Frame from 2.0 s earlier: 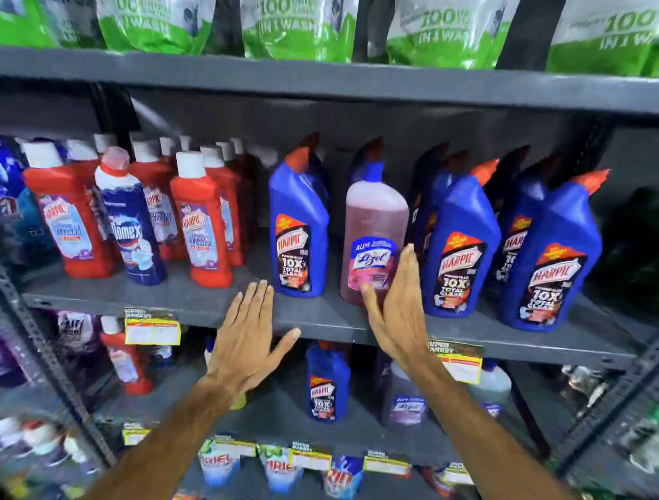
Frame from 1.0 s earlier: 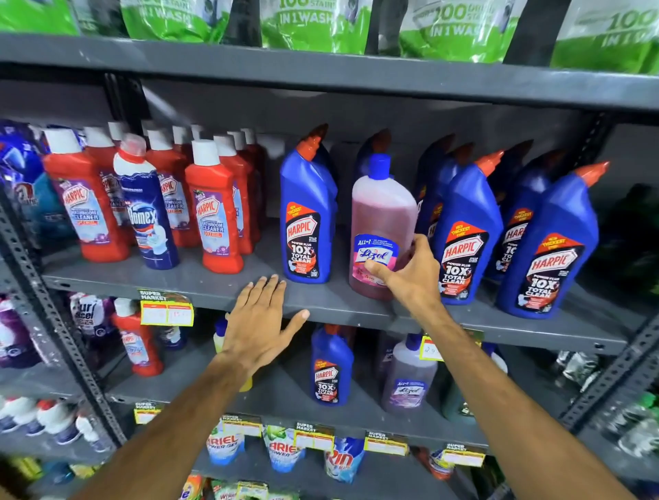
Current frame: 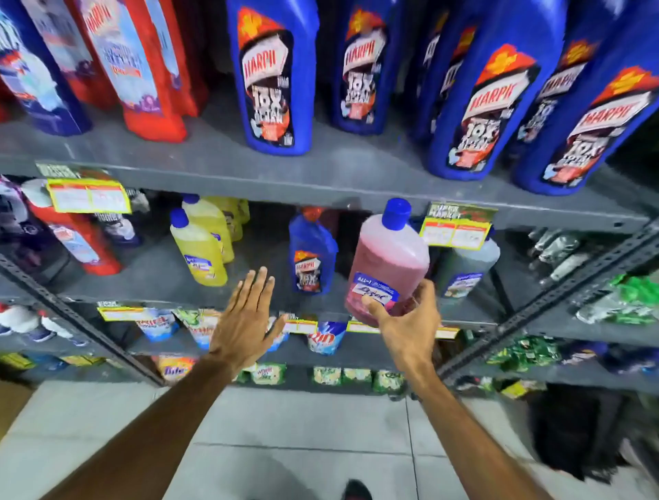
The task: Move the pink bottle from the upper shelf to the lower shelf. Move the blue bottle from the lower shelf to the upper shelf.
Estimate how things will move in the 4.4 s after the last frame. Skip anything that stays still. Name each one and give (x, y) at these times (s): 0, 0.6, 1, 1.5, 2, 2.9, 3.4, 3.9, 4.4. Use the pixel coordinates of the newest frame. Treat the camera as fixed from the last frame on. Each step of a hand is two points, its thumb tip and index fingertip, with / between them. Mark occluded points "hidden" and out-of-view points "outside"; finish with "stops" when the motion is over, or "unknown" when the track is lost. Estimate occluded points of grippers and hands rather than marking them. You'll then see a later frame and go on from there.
pink Lizol bottle: (386, 266) (365, 272) (360, 262) (360, 270) stops
blue Harpic bottle: (312, 253) (312, 253) (312, 253) (312, 253) (303, 250) (319, 226) (374, 79) (371, 65) (372, 60)
left hand: (284, 317)/(269, 282) (286, 315)/(265, 289) (287, 311)/(266, 284) (287, 310)/(267, 284) (287, 307)/(267, 284) (255, 273)/(223, 218) (265, 182)/(217, 122) (268, 180)/(228, 136) (267, 178)/(227, 134)
right hand: (363, 299)/(400, 284) (346, 295)/(376, 291) (341, 284)/(372, 281) (326, 289)/(359, 271) (300, 255)/(317, 229) (303, 227)/(336, 170) (364, 43)/outside (357, 25)/outside (355, 129)/(386, 77)

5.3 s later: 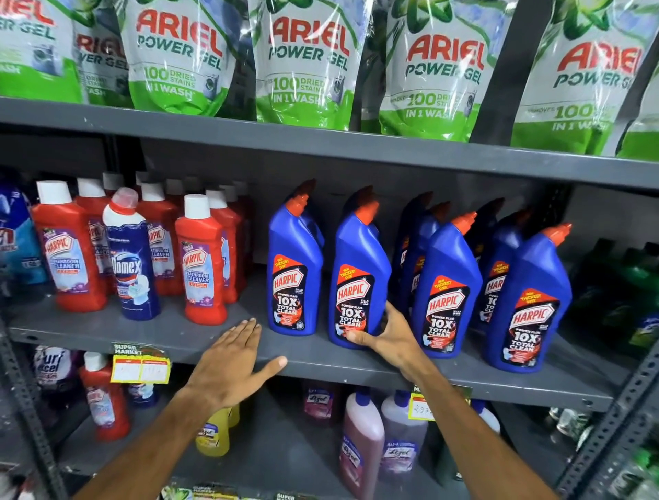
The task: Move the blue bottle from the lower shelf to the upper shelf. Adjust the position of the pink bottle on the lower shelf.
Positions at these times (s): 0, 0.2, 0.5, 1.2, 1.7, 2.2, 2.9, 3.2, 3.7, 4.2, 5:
pink Lizol bottle: (360, 445) (360, 445) (360, 445) (360, 445) (360, 445) (362, 431) (324, 412) stops
blue Harpic bottle: (358, 278) (359, 277) (359, 276) (349, 292) stops
left hand: (282, 358)/(257, 319) (282, 358)/(257, 320) (283, 358)/(257, 320) (278, 388)/(251, 338) (280, 482)/(265, 432) (285, 492)/(269, 450) (287, 489)/(267, 455) (288, 488)/(268, 452) (288, 489)/(269, 452) (287, 490)/(268, 451) (283, 497)/(264, 449)
right hand: (345, 340)/(361, 307) (345, 340)/(361, 307) (345, 339)/(361, 306) (353, 350)/(390, 311) (369, 440)/(386, 418) (348, 464)/(377, 449) (315, 449)/(335, 429) (312, 457)/(328, 433) (313, 455)/(325, 431) (313, 456)/(326, 432) (317, 482)/(353, 448)

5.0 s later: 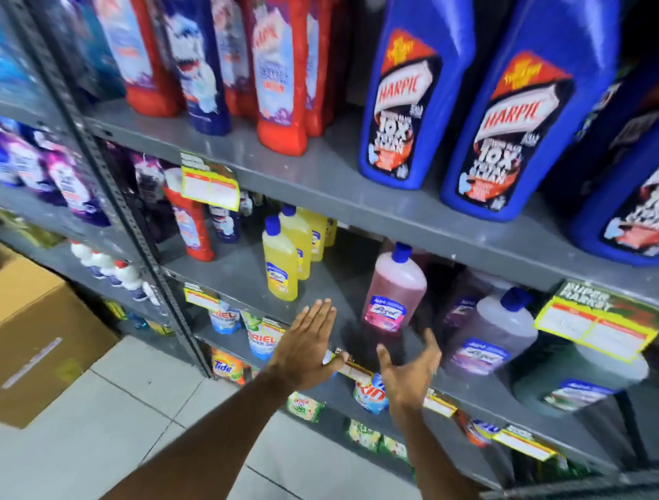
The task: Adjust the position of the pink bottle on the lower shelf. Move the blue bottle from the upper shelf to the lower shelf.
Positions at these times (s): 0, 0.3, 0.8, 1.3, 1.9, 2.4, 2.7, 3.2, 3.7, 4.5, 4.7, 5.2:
dark blue Domex bottle: (196, 62) (196, 62) (196, 62) (196, 62) (196, 35) (121, 45) (71, 85) (147, 216) (211, 231) (220, 221) (212, 223) (212, 223)
left hand: (344, 352)/(331, 306) (293, 344)/(275, 289) (159, 253)/(114, 186) (106, 137)/(84, 80) (138, 147)/(126, 109) (93, 173)/(84, 123) (85, 211)/(73, 164) (143, 269)/(142, 238) (185, 283)/(178, 258) (195, 289)/(181, 258) stops
right hand: (379, 351)/(425, 334) (345, 343)/(374, 318) (220, 207)/(233, 164) (192, 88)/(227, 53) (192, 83)/(222, 61) (131, 106)/(151, 70) (96, 149)/(110, 113) (162, 253)/(177, 230) (220, 259)/(230, 244) (224, 255)/(251, 238) (204, 272)/(230, 256) (183, 236)/(204, 229)

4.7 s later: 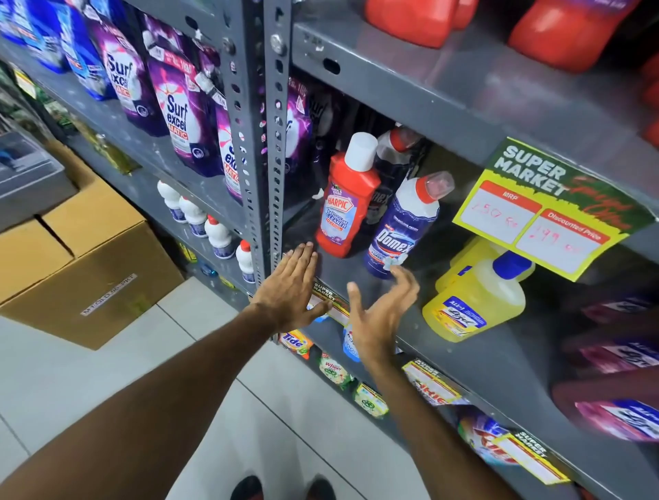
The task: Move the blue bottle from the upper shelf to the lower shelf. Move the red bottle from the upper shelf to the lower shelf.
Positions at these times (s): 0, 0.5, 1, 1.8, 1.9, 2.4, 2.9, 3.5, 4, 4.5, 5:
red Harpic bottle: (346, 199) (348, 196) (336, 227) outside outside outside outside (512, 3) outside (544, 26) (544, 26)
left hand: (334, 301)/(314, 249) (332, 301)/(313, 251) (317, 296)/(300, 239) (388, 94)/outside (404, 86)/outside (414, 96)/outside (421, 94)/(365, 8) (419, 98)/(369, 7) (412, 108)/outside (318, 297)/(304, 246) (325, 287)/(315, 245)
right hand: (354, 284)/(391, 268) (329, 224)/(355, 219) (321, 258)/(343, 241) outside outside outside (521, 32)/outside (512, 37)/(581, 2) (531, 44)/outside (418, 277)/(418, 262) (381, 258)/(411, 243)

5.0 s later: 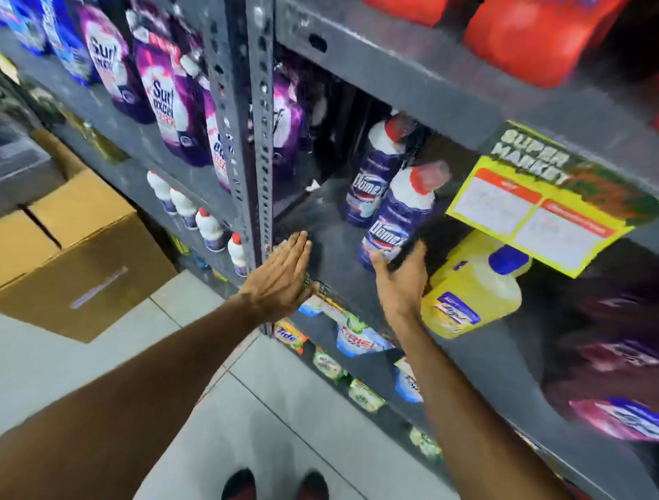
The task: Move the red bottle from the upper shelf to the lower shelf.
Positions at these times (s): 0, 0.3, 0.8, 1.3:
dark blue Domex bottle: (399, 219) (393, 216) (343, 194) (343, 195)
right hand: (375, 252)/(405, 237) (363, 255)/(385, 241) (321, 232)/(340, 225) (322, 231)/(341, 221)

